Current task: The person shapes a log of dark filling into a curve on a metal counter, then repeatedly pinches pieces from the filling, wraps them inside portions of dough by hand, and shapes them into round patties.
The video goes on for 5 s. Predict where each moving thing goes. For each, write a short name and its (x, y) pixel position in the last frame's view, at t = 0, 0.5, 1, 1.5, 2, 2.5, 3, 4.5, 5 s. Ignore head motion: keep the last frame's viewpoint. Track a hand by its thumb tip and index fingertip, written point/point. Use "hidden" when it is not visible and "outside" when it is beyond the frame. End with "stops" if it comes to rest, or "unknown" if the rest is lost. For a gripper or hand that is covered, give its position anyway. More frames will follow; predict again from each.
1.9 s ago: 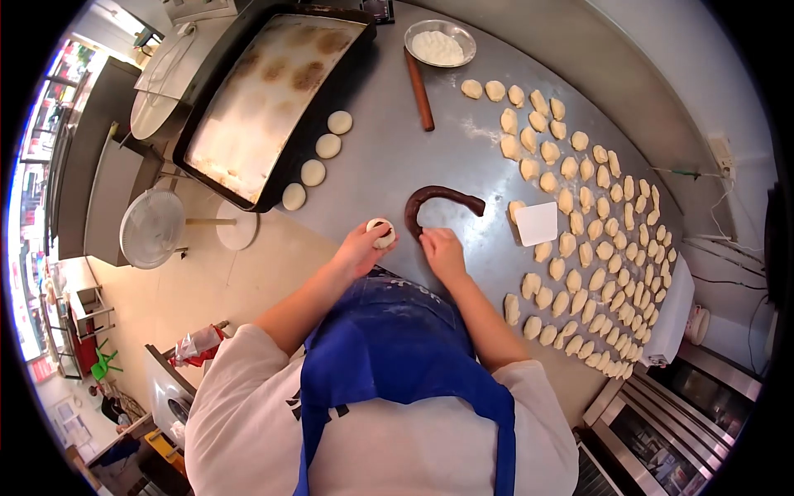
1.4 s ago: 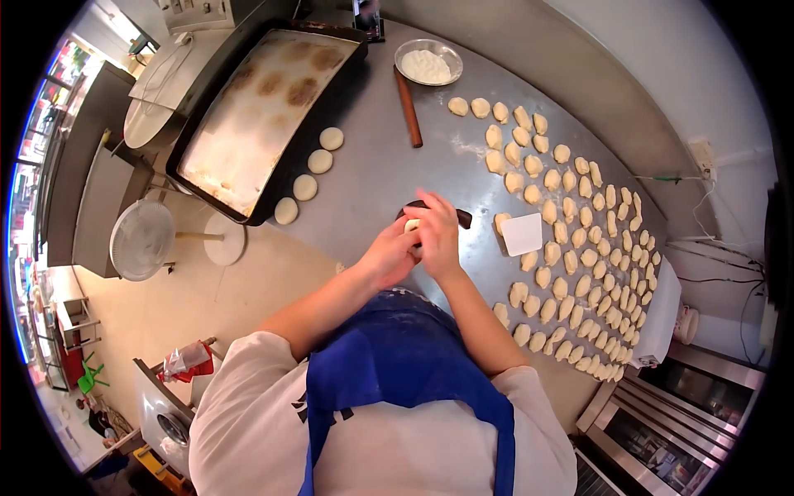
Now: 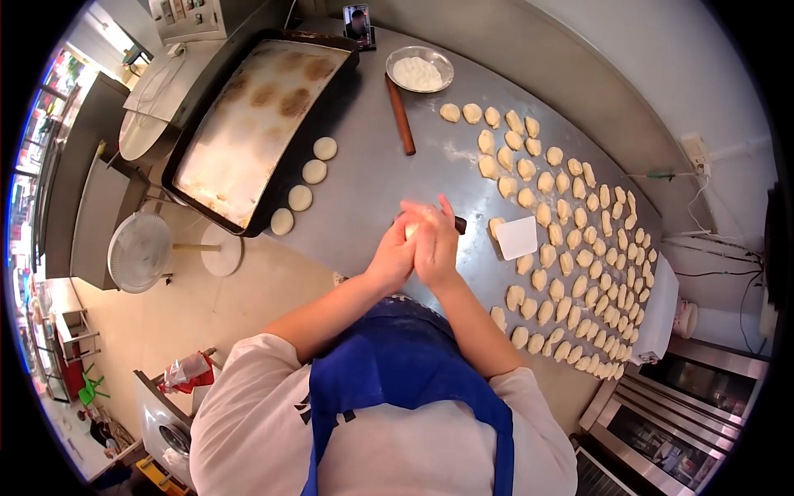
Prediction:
pale dough portion: (411, 231) (410, 231) hidden hidden hidden hidden (346, 245) (339, 125) (339, 125)
pale dough portion: (450, 113) (450, 113) (450, 113) (450, 113) (450, 113) (450, 113) (450, 113) (452, 115) (418, 184)
left hand: (422, 219)/(433, 209) (398, 201)/(430, 207) (397, 210)/(423, 213) (380, 232)/(400, 232) (378, 234)/(368, 205) (377, 225)/(367, 191) (346, 251)/(339, 239) (364, 263)/(363, 247) (363, 235)/(373, 234)
right hand: (430, 219)/(414, 208) (419, 223)/(410, 208) (408, 225)/(402, 208) (387, 238)/(384, 221) (459, 241)/(463, 224) (453, 240)/(452, 225) (437, 233)/(439, 222) (451, 113)/(453, 107) (425, 181)/(422, 173)

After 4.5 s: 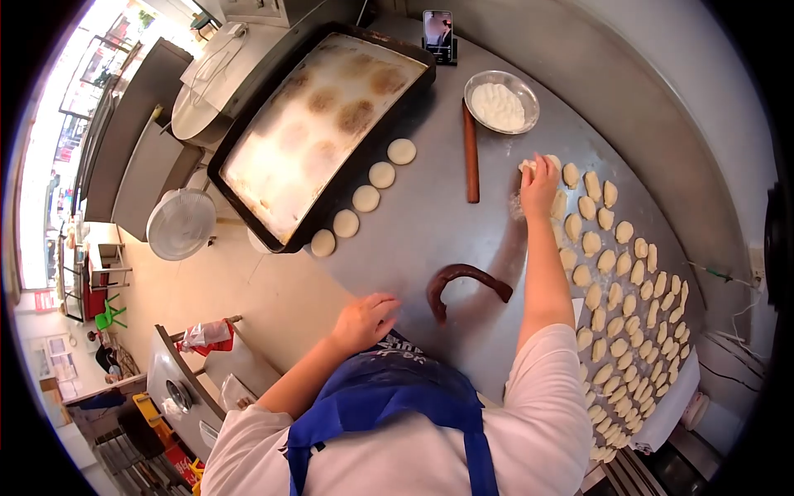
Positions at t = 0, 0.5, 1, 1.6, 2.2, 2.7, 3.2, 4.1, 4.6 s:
pale dough portion: (528, 169) (469, 254) (454, 348) (445, 349) (466, 360) (439, 347) (418, 337) (429, 331) (436, 328)
curved log of dark filling: (453, 270) (453, 270) (453, 270) (453, 270) (453, 270) (453, 270) (453, 270) (465, 275) (466, 284)
left hand: (393, 320)/(396, 305) (399, 294)/(410, 291) (468, 333)/(482, 330) (452, 341)/(471, 338) (457, 332)/(481, 324) (428, 299)/(463, 306) (428, 330)/(437, 324) (435, 340)/(460, 310) (445, 317)/(451, 313)
right hand: (527, 166)/(531, 159) (478, 253)/(478, 239) (467, 335)/(461, 324) (457, 345)/(453, 329) (483, 342)/(464, 336) (442, 333)/(437, 314) (467, 306)/(450, 309) (469, 329)/(470, 337) (493, 311)/(485, 317)

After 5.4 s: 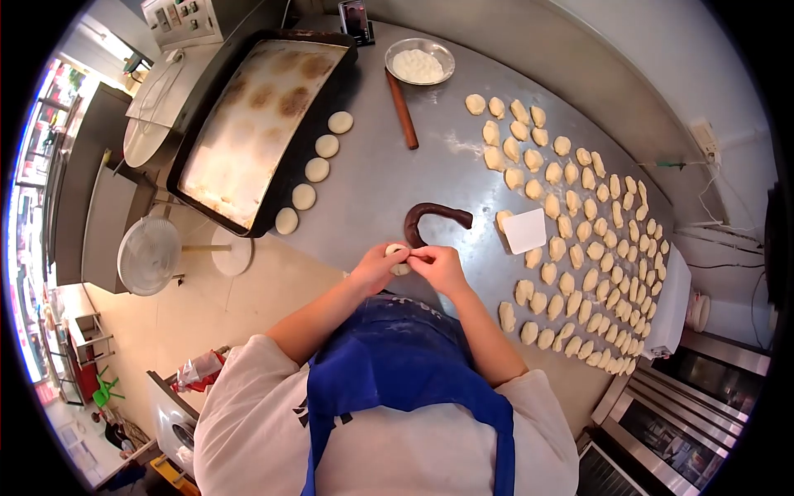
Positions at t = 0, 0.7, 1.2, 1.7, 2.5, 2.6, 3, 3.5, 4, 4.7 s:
pale dough portion: (398, 259) (396, 254) (401, 247) (419, 252) (385, 250) (383, 253) (421, 247) (438, 231) hidden hidden
small piece of dark filling: hidden hidden (447, 235) (421, 239) (385, 245) (385, 249) (423, 245) (439, 231) hidden hidden
left hand: (402, 248)/(406, 244) (387, 236)/(401, 238) (398, 236)/(409, 236) (424, 230)/(441, 230) (391, 242)/(396, 240) (384, 240)/(390, 239) (421, 236)/(434, 231) (429, 228)/(441, 214) (419, 227)/(434, 212) (427, 214)/(442, 210)
right hand: (414, 255)/(414, 251) (425, 243)/(421, 246) (466, 220)/(452, 226) (429, 245)/(437, 219) (429, 245)/(429, 240) (424, 252)/(427, 242) (431, 241)/(424, 225) (437, 223)/(431, 214) (431, 226)/(419, 228) (443, 205)/(427, 195)

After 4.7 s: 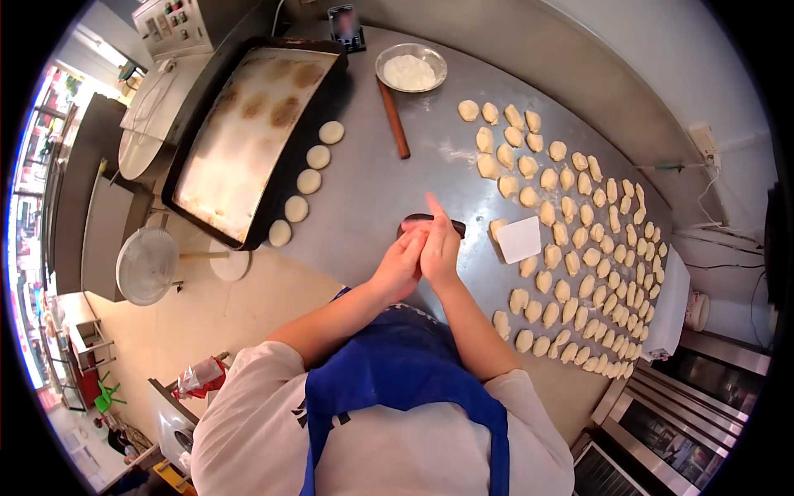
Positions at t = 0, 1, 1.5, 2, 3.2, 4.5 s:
pale dough portion: hidden (408, 230) hidden hidden hidden (344, 109)
left hand: (417, 230)/(433, 225) (393, 205)/(419, 211) (406, 220)/(426, 224) (369, 233)/(396, 236) (371, 229)/(355, 198) (369, 224)/(370, 206)
right hand: (432, 222)/(416, 211) (421, 210)/(415, 192) (413, 237)/(406, 221) (373, 252)/(370, 228) (413, 256)/(423, 233) (486, 163)/(499, 154)

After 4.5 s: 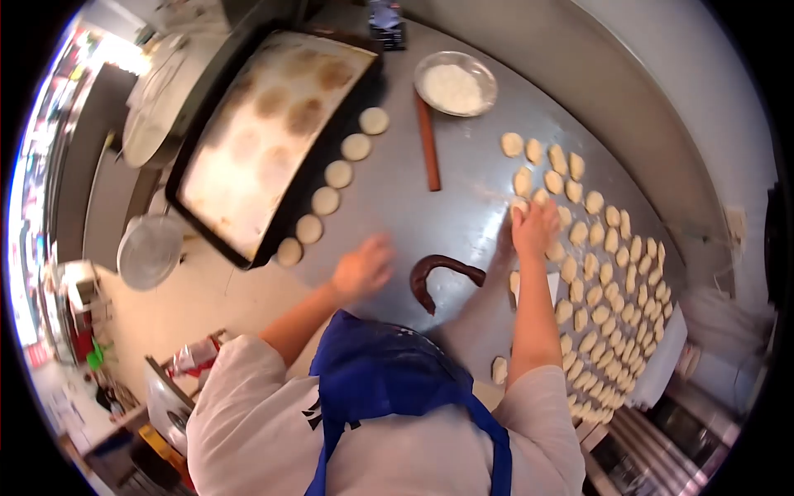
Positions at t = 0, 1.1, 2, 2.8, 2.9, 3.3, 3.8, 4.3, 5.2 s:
pale dough portion: (520, 207) (473, 257) (456, 325) (436, 330) (434, 330) (425, 332) hidden hidden (442, 332)
curved log of dark filling: (431, 262) (431, 262) (431, 262) (431, 262) (431, 262) (431, 262) (438, 261) (439, 265) (446, 287)
left hand: (387, 265)/(391, 247) (407, 318)/(414, 312) (458, 315)/(472, 306) (454, 303)/(471, 304) (438, 293)/(462, 297) (433, 304)/(450, 305) (473, 321)/(477, 276) (454, 317)/(474, 280) (447, 322)/(458, 324)
right hand: (521, 211)/(536, 204) (469, 266)/(480, 253) (464, 329)/(456, 308) (460, 317)/(454, 294) (447, 315)/(446, 292) (428, 301)/(428, 307) (477, 282)/(485, 273) (484, 296)/(483, 300) (511, 300)/(493, 313)

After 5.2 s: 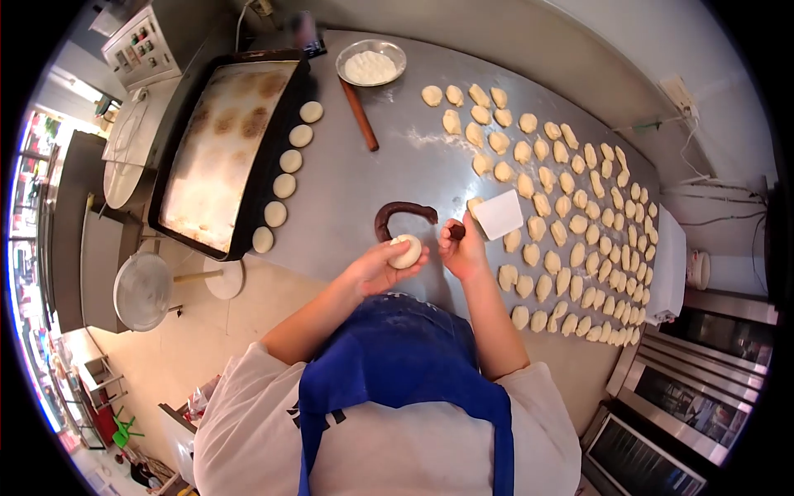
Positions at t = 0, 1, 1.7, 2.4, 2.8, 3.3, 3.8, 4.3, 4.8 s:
pale dough portion: (404, 252) (420, 221) (386, 240) (401, 246) (399, 240) (410, 239) (420, 239) hidden hidden
small piece of dark filling: (457, 232) hidden (445, 236) (401, 247) hidden hidden hidden hidden hidden
left hand: (405, 239)/(418, 242) (421, 205)/(426, 210) (378, 222)/(394, 229) (401, 235)/(418, 234) (418, 243)/(423, 224) (402, 223)/(422, 216) (405, 223)/(423, 211) (385, 215)/(411, 211) (365, 210)/(397, 210)
right hand: (466, 212)/(451, 226) (437, 221)/(440, 217) (452, 212)/(445, 228) (406, 251)/(407, 224) (412, 236)/(402, 225) (417, 222)/(401, 221) (419, 220)/(409, 221) (393, 227)/(389, 207) (375, 233)/(373, 212)

